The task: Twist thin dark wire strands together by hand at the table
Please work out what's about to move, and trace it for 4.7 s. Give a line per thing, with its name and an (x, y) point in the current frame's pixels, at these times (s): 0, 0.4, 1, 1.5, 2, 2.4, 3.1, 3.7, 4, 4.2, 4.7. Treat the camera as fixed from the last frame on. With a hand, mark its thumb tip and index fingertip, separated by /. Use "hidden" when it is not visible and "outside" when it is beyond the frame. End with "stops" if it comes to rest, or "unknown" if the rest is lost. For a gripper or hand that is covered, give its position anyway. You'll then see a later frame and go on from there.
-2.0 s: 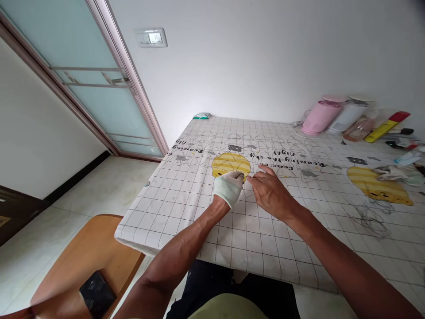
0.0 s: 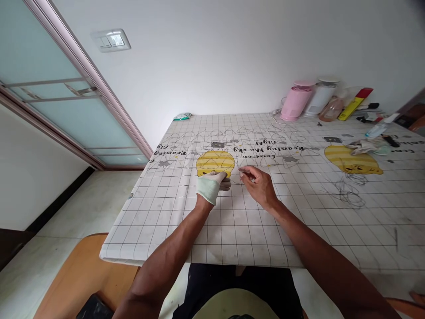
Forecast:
thin dark wire strand: (236, 172) (238, 172) (239, 179) (240, 180) (239, 174) (236, 179) (237, 173) (237, 175) (244, 170) (245, 170) (240, 176)
left hand: (229, 176)/(218, 179) (232, 175)/(231, 175) (235, 174)/(233, 176) (239, 179)/(231, 182) (235, 178)/(233, 177) (233, 174)/(235, 174) (228, 172)/(231, 170) (225, 170)/(228, 169) (224, 175)/(225, 165) (229, 183)/(229, 183) (229, 178)/(232, 183)
right hand: (243, 175)/(239, 171) (245, 173)/(242, 172) (241, 178)/(242, 184) (243, 177)/(243, 181) (244, 176)/(239, 174) (239, 184)/(232, 181) (244, 181)/(239, 176) (243, 181)/(239, 177) (251, 175)/(246, 172) (251, 174)/(247, 172) (247, 177)/(243, 174)

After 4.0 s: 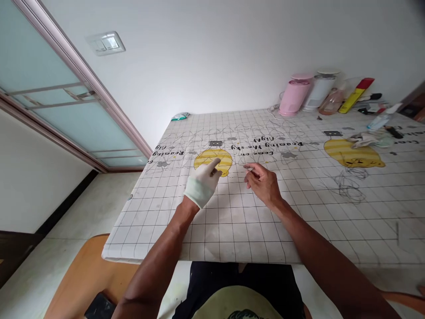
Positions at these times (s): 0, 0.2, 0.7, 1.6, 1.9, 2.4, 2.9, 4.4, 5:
thin dark wire strand: (240, 167) (241, 168) (236, 174) (231, 179) (235, 182) (236, 181) (240, 172) (233, 175) (231, 176)
left hand: (220, 173)/(221, 163) (226, 181)/(226, 181) (225, 176)/(229, 181) (233, 187)/(232, 193) (236, 186)/(235, 190) (236, 185)/(235, 189) (224, 179)/(223, 185) (223, 177)/(220, 170) (221, 176)/(224, 173)
right hand: (247, 172)/(243, 170) (247, 171)/(243, 169) (243, 175)/(239, 172) (231, 179)/(233, 184) (235, 176)/(238, 184) (236, 176)/(241, 186) (245, 171)/(246, 171) (240, 179)/(235, 178) (239, 181)/(234, 181)

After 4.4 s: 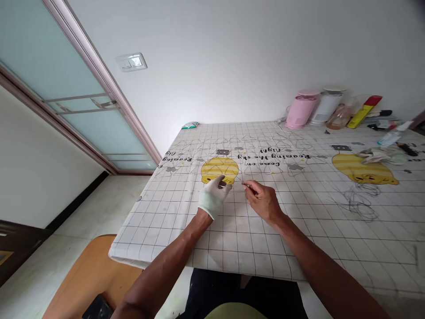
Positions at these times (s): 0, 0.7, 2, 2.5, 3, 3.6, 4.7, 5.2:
thin dark wire strand: (239, 183) (238, 185) (244, 182) (261, 196) (326, 171) (366, 170) hidden hidden
thin dark wire strand: hidden hidden hidden hidden hidden hidden (371, 190) (391, 190)
left hand: (229, 185)/(227, 178) (227, 184)/(231, 181) (213, 175)/(217, 173) (223, 184)/(227, 184) (227, 187)/(229, 187) (223, 185)/(225, 187) (227, 186)/(227, 189) (227, 188)/(228, 189)
right hand: (246, 188)/(241, 186) (245, 190)/(240, 189) (248, 184)/(246, 185) (262, 194)/(258, 198) (326, 170)/(324, 172) (366, 169)/(367, 174) (383, 189)/(388, 188) (397, 188)/(398, 191)

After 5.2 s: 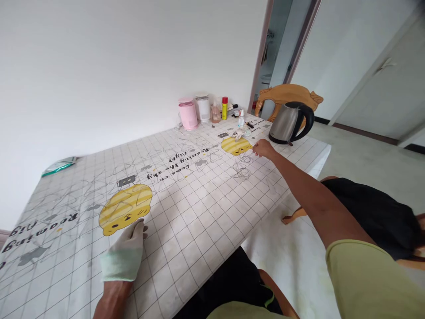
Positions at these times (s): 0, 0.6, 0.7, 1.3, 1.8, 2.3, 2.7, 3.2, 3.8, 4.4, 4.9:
thin dark wire strand: (251, 154) (247, 154) (244, 154) (153, 204) (153, 216) (159, 221) (158, 223) (151, 227) (154, 220) (146, 224) (149, 215)
left hand: (141, 224)/(145, 223) (144, 224)/(147, 222) (145, 223)/(148, 222) (140, 202)/(149, 198) (156, 216)/(163, 220) (160, 220)/(167, 222) (160, 224)/(165, 224) (154, 234)/(166, 238) (161, 222)/(172, 228) (135, 221)/(145, 229) (140, 219)/(146, 217)
right hand: (252, 152)/(253, 153) (246, 148)/(250, 150) (242, 148)/(245, 151) (152, 197)/(160, 198) (146, 216)/(147, 213) (154, 220)/(157, 216) (156, 223)/(157, 221) (152, 229)/(149, 226) (154, 221)/(149, 223) (153, 220)/(147, 224) (150, 212)/(159, 218)

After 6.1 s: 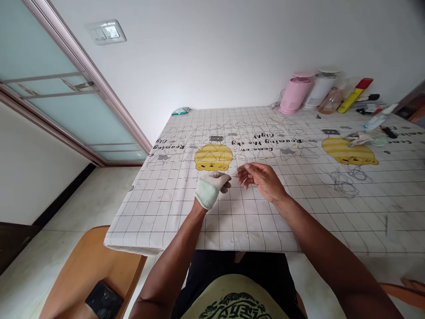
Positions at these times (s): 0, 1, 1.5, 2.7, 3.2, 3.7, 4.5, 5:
thin dark wire strand: (236, 174) (233, 181) (235, 176) (239, 168) (243, 166) (245, 164) (248, 156) (255, 163)
left hand: (229, 177)/(231, 182) (231, 183)/(232, 187) (227, 180)/(230, 187) (234, 170)/(239, 171) (235, 169)/(243, 170) (239, 168)/(245, 168) (237, 150)/(235, 157) (247, 168)/(252, 168)
right hand: (246, 165)/(239, 172) (238, 181)/(233, 181) (243, 169)/(238, 175) (242, 171)/(246, 181) (244, 169)/(247, 179) (246, 166)/(247, 176) (256, 160)/(258, 172) (259, 158)/(260, 171)

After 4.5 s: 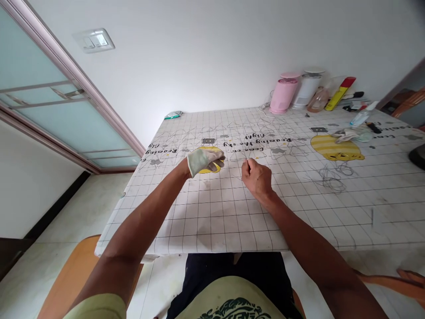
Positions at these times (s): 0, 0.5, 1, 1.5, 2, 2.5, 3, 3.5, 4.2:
thin dark wire strand: (236, 158) (244, 164) (231, 164) (227, 169) (225, 173) (228, 175) (227, 178) (226, 176) (222, 173)
left hand: (225, 152)/(224, 159) (236, 170)/(241, 169) (223, 165)/(225, 172) (219, 170)/(218, 176) (216, 174)/(216, 177) (219, 185)/(222, 177) (221, 187)/(223, 187) (218, 184)/(223, 181) (213, 177)/(214, 177)
right hand: (245, 161)/(248, 173) (247, 158)/(249, 172) (240, 162)/(237, 164) (233, 170)/(235, 176) (230, 174)/(233, 179) stops

